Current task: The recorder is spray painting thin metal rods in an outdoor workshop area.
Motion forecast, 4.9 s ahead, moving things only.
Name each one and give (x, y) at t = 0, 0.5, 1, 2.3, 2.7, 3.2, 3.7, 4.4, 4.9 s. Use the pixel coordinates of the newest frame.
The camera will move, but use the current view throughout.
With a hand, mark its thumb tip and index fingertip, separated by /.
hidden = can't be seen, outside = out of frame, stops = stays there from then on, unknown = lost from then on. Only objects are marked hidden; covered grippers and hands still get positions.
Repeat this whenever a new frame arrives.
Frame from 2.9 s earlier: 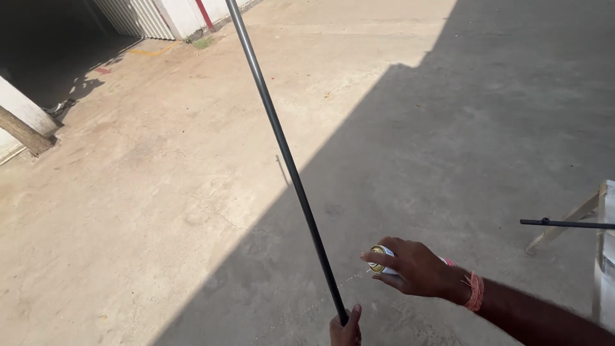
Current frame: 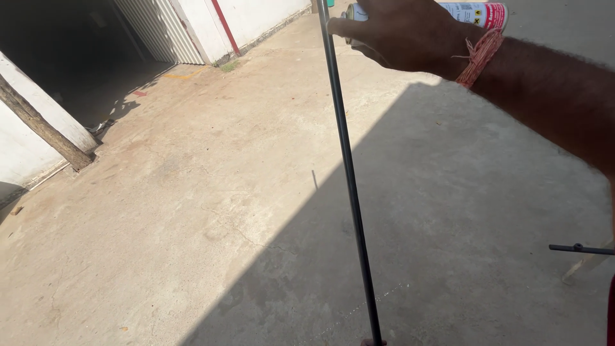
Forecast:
white spray paint can: (428, 19) (418, 42) (408, 63) (506, 345) outside outside outside outside outside
black metal rod with pegs: hidden hidden (348, 208) (407, 205) (444, 207) (518, 203) outside outside outside

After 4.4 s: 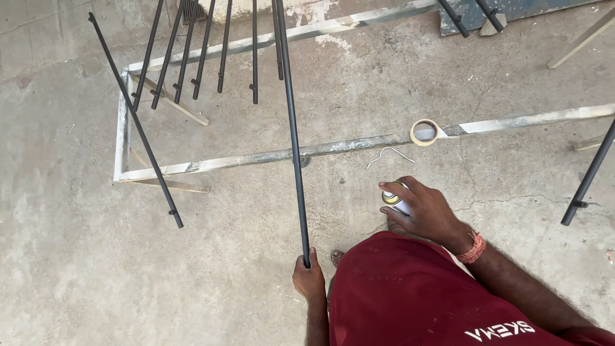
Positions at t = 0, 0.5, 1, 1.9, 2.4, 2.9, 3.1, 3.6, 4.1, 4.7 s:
white spray paint can: (400, 203) (493, 178) (448, 169) (396, 155) (370, 159) (369, 159) (365, 157) stops
black metal rod with pegs: (295, 149) (341, 125) (343, 133) (315, 116) stops
roll of masking tape: (425, 132) (425, 132) (425, 132) (363, 129) (334, 141) stops
left hand: (313, 248)/(314, 264) (345, 223)/(344, 237) (348, 222)/(347, 238) (327, 191)/(327, 203) (325, 175)/(324, 187) (324, 169)/(321, 180) stops
right hand: (382, 215)/(380, 187) (471, 184)/(479, 156) (442, 176)/(439, 153) (376, 166)/(362, 143) (354, 172)/(334, 156) (353, 173)/(333, 155) (352, 172)/(331, 155) stops

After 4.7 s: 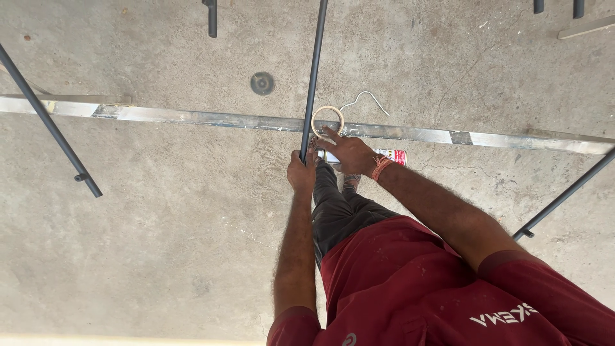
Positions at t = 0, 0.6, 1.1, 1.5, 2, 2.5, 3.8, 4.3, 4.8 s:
white spray paint can: (362, 157) (375, 167) (389, 184) (388, 177) (376, 175) (426, 202) (486, 232) hidden hidden
black metal rod with pegs: (312, 86) (313, 84) (312, 85) (314, 86) (278, 32) stops
black metal rod with pegs: (538, 6) (538, 6) (538, 6) (538, 6) (538, 6) (538, 6) (538, 6) outside outside
left hand: (311, 150)/(305, 154) (311, 149)/(302, 152) (312, 149)/(302, 150) (311, 149)/(300, 151) (297, 156)/(285, 157) (313, 166)/(293, 165) outside outside (458, 91)/(449, 99)
right hand: (340, 169)/(319, 141) (347, 178)/(332, 148) (363, 192)/(353, 164) (358, 186)/(349, 156) (373, 185)/(363, 155) (417, 211)/(419, 182) (479, 232)/(486, 222) unknown

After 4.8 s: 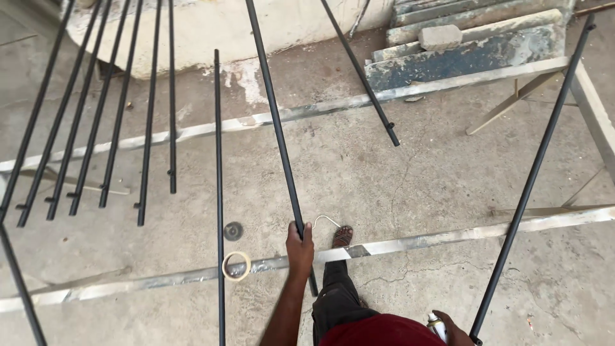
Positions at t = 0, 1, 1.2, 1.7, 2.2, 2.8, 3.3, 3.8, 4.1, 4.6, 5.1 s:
black metal rod with pegs: (276, 120) outside outside outside outside outside outside outside outside outside outside
left hand: (309, 223)/(307, 230) outside outside outside outside outside outside outside outside outside outside

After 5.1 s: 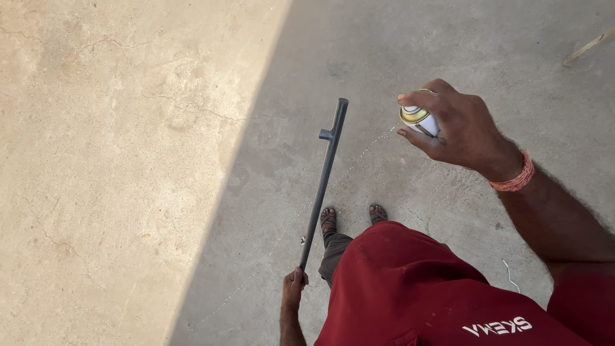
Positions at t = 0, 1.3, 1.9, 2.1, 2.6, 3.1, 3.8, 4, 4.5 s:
white spray paint can: (425, 122) (547, 94) (482, 128) (447, 137) (456, 153) (363, 214) (360, 221) (360, 217) (454, 159)
black metal rod with pegs: (313, 221) (319, 214) (324, 215) (324, 218) (322, 211) (325, 200) (354, 199) (361, 201) (318, 190)
left hand: (297, 264)/(304, 283) (297, 259)/(305, 280) (301, 262)/(308, 282) (303, 264)/(309, 284) (303, 259)/(308, 278) (347, 232)/(341, 222) (366, 243)/(355, 232) (368, 239)/(356, 229) (323, 234)/(320, 246)
right hand: (400, 132)/(406, 92) (566, 77)/(549, 40) (444, 115)/(469, 73) (428, 140)/(440, 101) (440, 133)/(458, 88) (361, 181)/(352, 150) (355, 161)/(351, 164) (358, 167)/(357, 152) (503, 87)/(505, 46)

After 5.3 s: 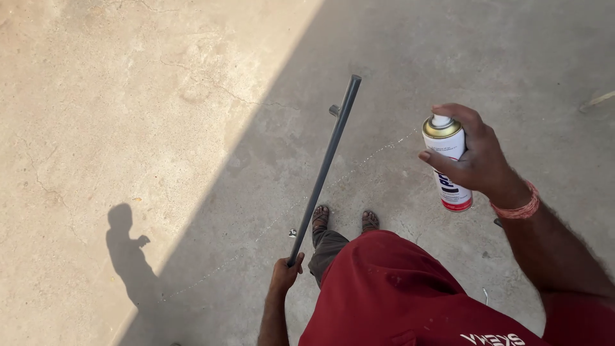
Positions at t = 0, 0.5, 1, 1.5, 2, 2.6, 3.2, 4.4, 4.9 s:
white spray paint can: (448, 161) (440, 133) (437, 128) (424, 132) (427, 123) (454, 120) (499, 79) (268, 210) (189, 284)
black metal rod with pegs: (308, 213) (307, 220) (310, 218) (311, 217) (313, 214) (310, 210) (313, 205) (325, 194) (335, 202)
left hand: (304, 253)/(299, 273) (302, 260)/(298, 272) (297, 255)/(295, 262) (297, 253)/(294, 262) (296, 252)/(293, 259) (297, 252)/(297, 262) (298, 247)/(300, 260) (313, 235)/(317, 242) (316, 235)/(311, 220)
right hand: (420, 166)/(428, 119) (407, 127)/(418, 87) (404, 129)/(413, 89) (401, 143)/(405, 103) (405, 135)/(406, 99) (414, 111)/(432, 69) (486, 51)/(535, 2) (261, 211)/(256, 164) (202, 301)/(177, 272)

